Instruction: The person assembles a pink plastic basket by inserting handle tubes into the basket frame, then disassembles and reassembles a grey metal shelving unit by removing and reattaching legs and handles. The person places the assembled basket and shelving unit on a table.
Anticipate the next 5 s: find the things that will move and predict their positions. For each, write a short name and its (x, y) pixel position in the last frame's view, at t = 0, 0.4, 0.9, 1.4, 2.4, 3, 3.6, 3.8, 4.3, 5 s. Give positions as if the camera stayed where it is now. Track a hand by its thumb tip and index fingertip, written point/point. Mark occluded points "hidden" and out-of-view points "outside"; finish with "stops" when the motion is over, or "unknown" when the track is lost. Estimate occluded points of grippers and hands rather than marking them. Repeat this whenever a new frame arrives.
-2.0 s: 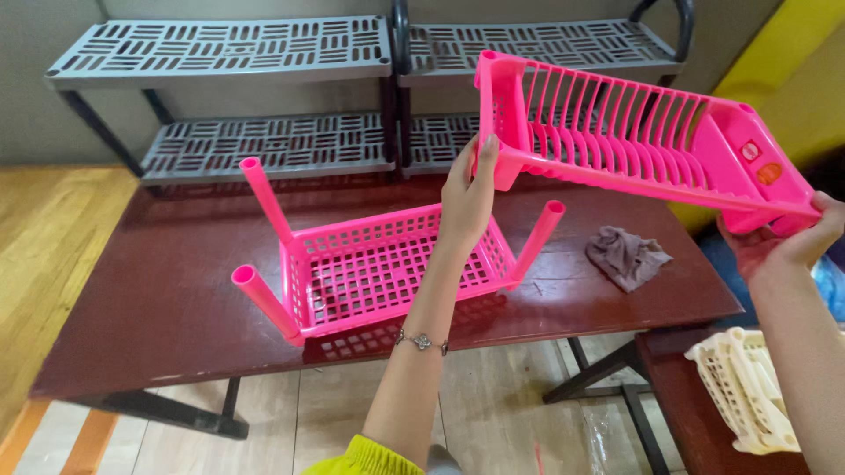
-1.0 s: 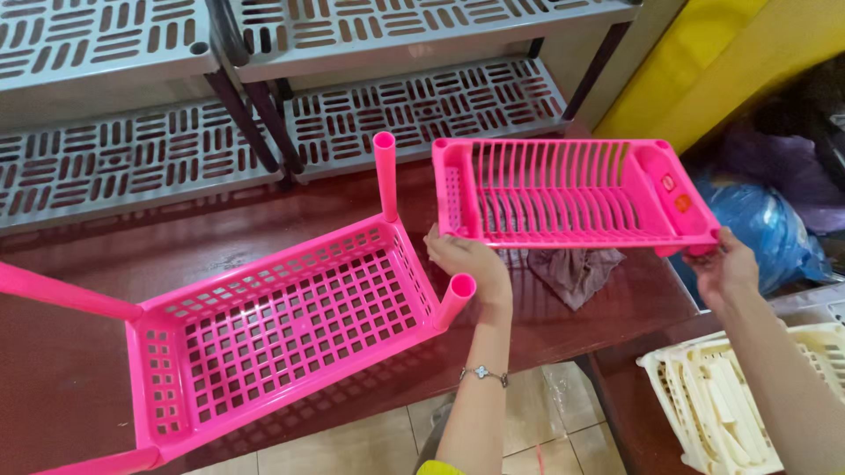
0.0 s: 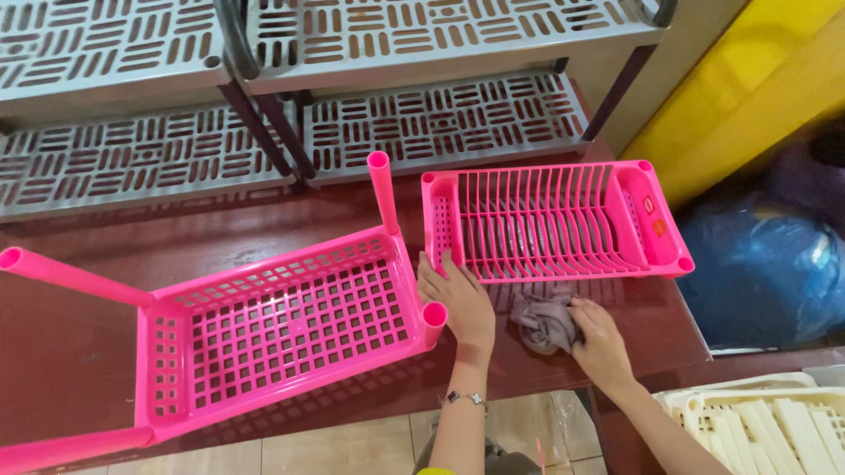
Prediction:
pink lattice basket: (288, 330) (288, 330) (285, 323) (287, 319) (301, 312) (303, 313) (306, 314) (311, 314) (311, 322) (296, 332)
pink plastic tube: (430, 326) (430, 326) (430, 326) (425, 313) (409, 320) (458, 294) (474, 244) (473, 242) (469, 242) (429, 201)
pink plastic tube: (384, 193) (384, 193) (384, 193) (384, 193) (384, 193) (384, 193) (384, 193) (384, 193) (384, 193) (413, 194)
crumpled grey cloth: (545, 321) (555, 326) (563, 324) stops
left hand: (460, 266)/(442, 251) (506, 371)/(508, 342) (398, 326)/(373, 305) (414, 318)/(395, 310) (419, 316)/(403, 313) (417, 315)/(401, 310) (415, 325)/(404, 314) (422, 324)/(405, 326) (398, 291)/(391, 278) (383, 270)/(356, 226)
right hand: (580, 336)/(569, 310) (595, 317)/(581, 299) (428, 350)/(429, 318) (412, 335)/(425, 324) (432, 343)/(419, 327) (434, 312)/(449, 299) (487, 251)/(507, 234) (467, 248)/(506, 221) (496, 267)/(483, 242) (392, 234)/(399, 211)

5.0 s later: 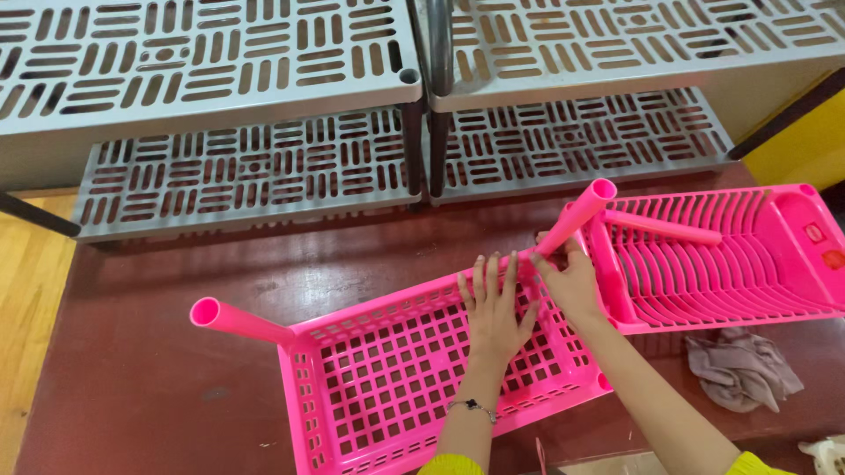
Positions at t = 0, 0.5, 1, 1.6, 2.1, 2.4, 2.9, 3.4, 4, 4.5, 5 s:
pink lattice basket: (442, 369) (445, 365) (439, 367) (435, 367) (436, 362) (438, 361) (441, 364) (442, 356) (436, 356) (446, 347) (450, 341)
pink plastic tube: (573, 219) (582, 220) (577, 221) (573, 219) (580, 220) (584, 222) (592, 224) (665, 165) (672, 251) (668, 238) (671, 257)
left hand: (537, 302)/(511, 254) (527, 303)/(517, 257) (531, 308)/(516, 257) (526, 314)/(512, 256) (533, 313)/(515, 254) (537, 322)/(519, 257) (529, 317)/(521, 258) (533, 324)/(528, 262) (533, 327)/(528, 262) (487, 351)/(465, 305) (436, 366)/(419, 345)
right hand: (534, 261)/(541, 235) (620, 248)/(614, 226) (543, 257)/(555, 236) (542, 257)/(551, 239) (543, 255)/(559, 235) (542, 251)/(554, 233) (545, 252)/(552, 244) (591, 198)/(614, 228) (659, 238)/(649, 249) (659, 268)/(661, 257) (640, 276)/(662, 233)

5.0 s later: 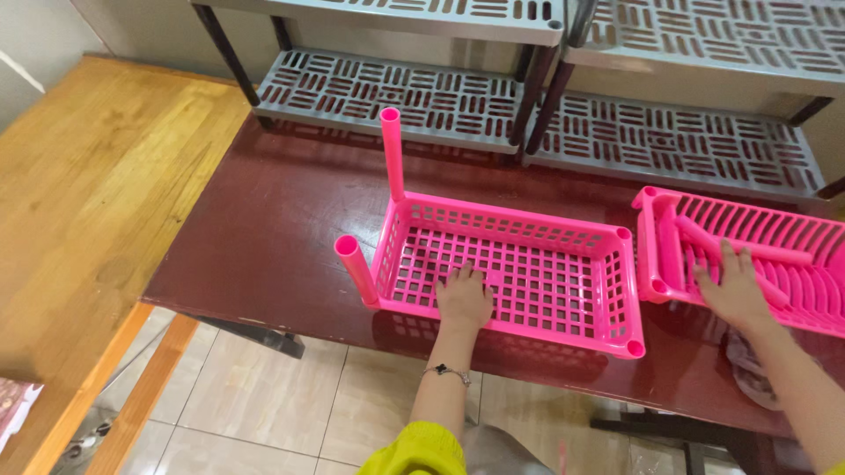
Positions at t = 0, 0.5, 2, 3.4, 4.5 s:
left hand: (488, 291)/(478, 272) (488, 294)/(482, 278) (427, 273)/(417, 239) (435, 276)/(420, 254) (426, 261)/(399, 225)
right hand: (694, 268)/(726, 237) (693, 264)/(726, 232) (414, 232)/(422, 181) (401, 199)/(408, 189) (403, 195)/(412, 188)

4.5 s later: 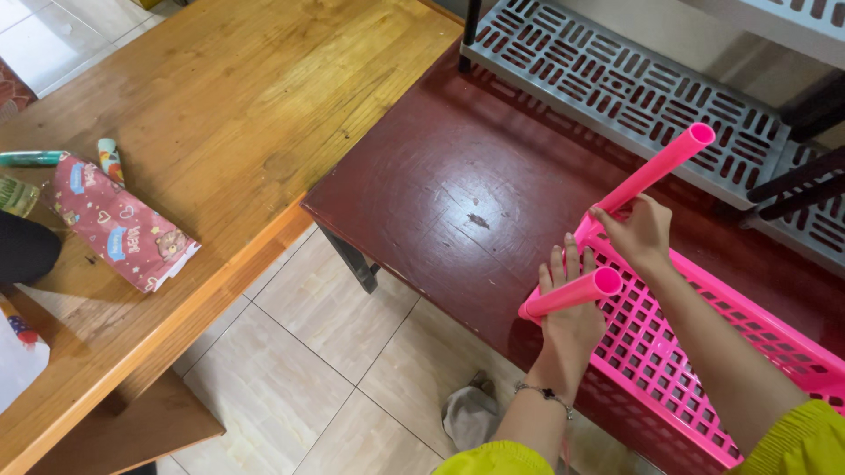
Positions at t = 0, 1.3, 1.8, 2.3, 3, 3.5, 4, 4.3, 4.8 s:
pink lattice basket: (687, 350) (674, 364) (688, 369) (668, 363) (700, 376) (709, 371) (704, 367) (705, 369) (711, 363)
pink plastic tube: (647, 175) outside outside outside stops
pink plastic tube: (570, 294) (570, 294) (570, 294) (570, 294) (556, 272) (552, 264) (559, 262) (560, 269) (568, 270)
left hand: (592, 296)/(585, 246) (573, 301)/(576, 256) (595, 299)/(615, 272) (631, 315)/(646, 308) (545, 306)/(532, 288) (547, 304)/(529, 283) (532, 303)/(527, 280) stops
right hand: (594, 212)/(606, 208) (754, 303)/(767, 295) outside (723, 327)/(745, 305) (565, 344)/(552, 311) (570, 327)/(561, 274) (531, 302)/(538, 289) stops

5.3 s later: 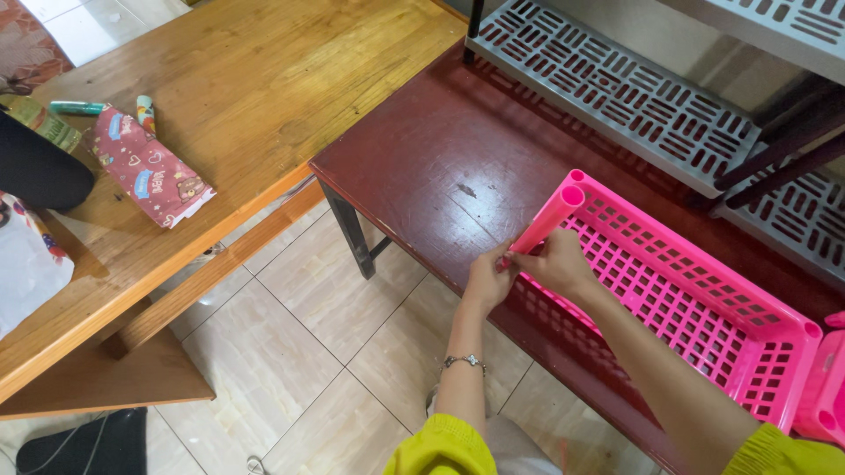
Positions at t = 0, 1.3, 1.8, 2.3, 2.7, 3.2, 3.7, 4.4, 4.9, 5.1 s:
pink slotted dish rack tray: (828, 383) (828, 383) (828, 383) (828, 383) (828, 383) (828, 383) (828, 383) outside outside outside
pink lattice basket: (667, 310) (674, 317) (676, 305) (670, 320) (660, 313) (620, 312) (631, 319) stops
pink plastic tube: (545, 223) (558, 239) (564, 238) (583, 220) (646, 217) (763, 277) outside (637, 306) stops
left hand: (518, 262)/(511, 238) (541, 280)/(518, 264) (553, 289)/(523, 262) (545, 273)/(512, 262) (538, 267)/(511, 260) (509, 251)/(491, 257) (673, 242)/(673, 210) (804, 404)/(794, 354) (798, 398)/(787, 340) (807, 396)/(802, 340)
right hand: (512, 256)/(514, 246) (514, 238)/(520, 254) (518, 241)/(534, 254) (536, 244)/(550, 254) (600, 225)/(606, 235) (718, 294)/(715, 277) outside outside outside outside

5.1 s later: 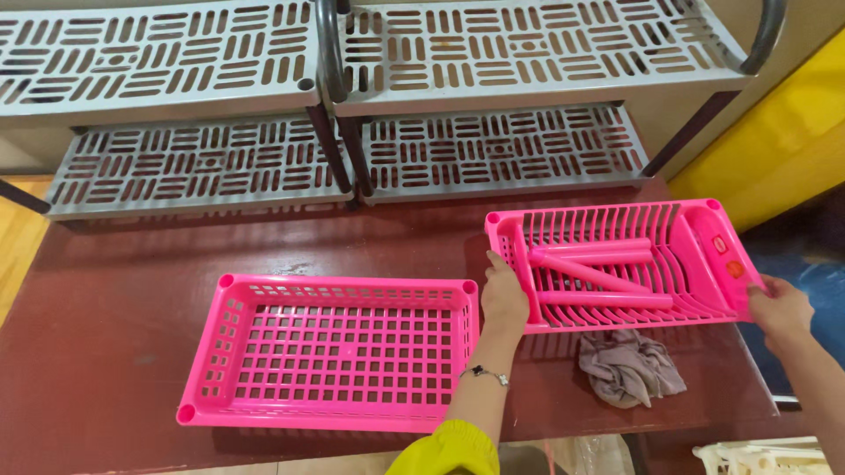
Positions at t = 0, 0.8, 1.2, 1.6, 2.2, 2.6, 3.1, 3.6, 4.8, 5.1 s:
pink slotted dish rack tray: (621, 264) (483, 263) (350, 328) (356, 334) (360, 343) (358, 344) (362, 357) (374, 406) outside outside
pink lattice basket: (337, 352) (337, 352) (337, 352) (337, 352) (352, 373) (350, 369) (352, 383) (362, 435) outside outside
left hand: (514, 287)/(484, 249) (327, 257)/(317, 229) (178, 338)/(178, 309) (195, 341)/(189, 316) (212, 347)/(209, 326) (208, 340)/(215, 333) (209, 345)/(218, 334) (224, 371)/(240, 346) outside outside
right hand: (743, 280)/(753, 275) (645, 293)/(641, 284) (507, 315)/(504, 319) (507, 328)/(511, 330) (504, 349)/(503, 344) (498, 351)/(496, 346) (511, 377)/(504, 363) (529, 449)/(517, 432) outside outside

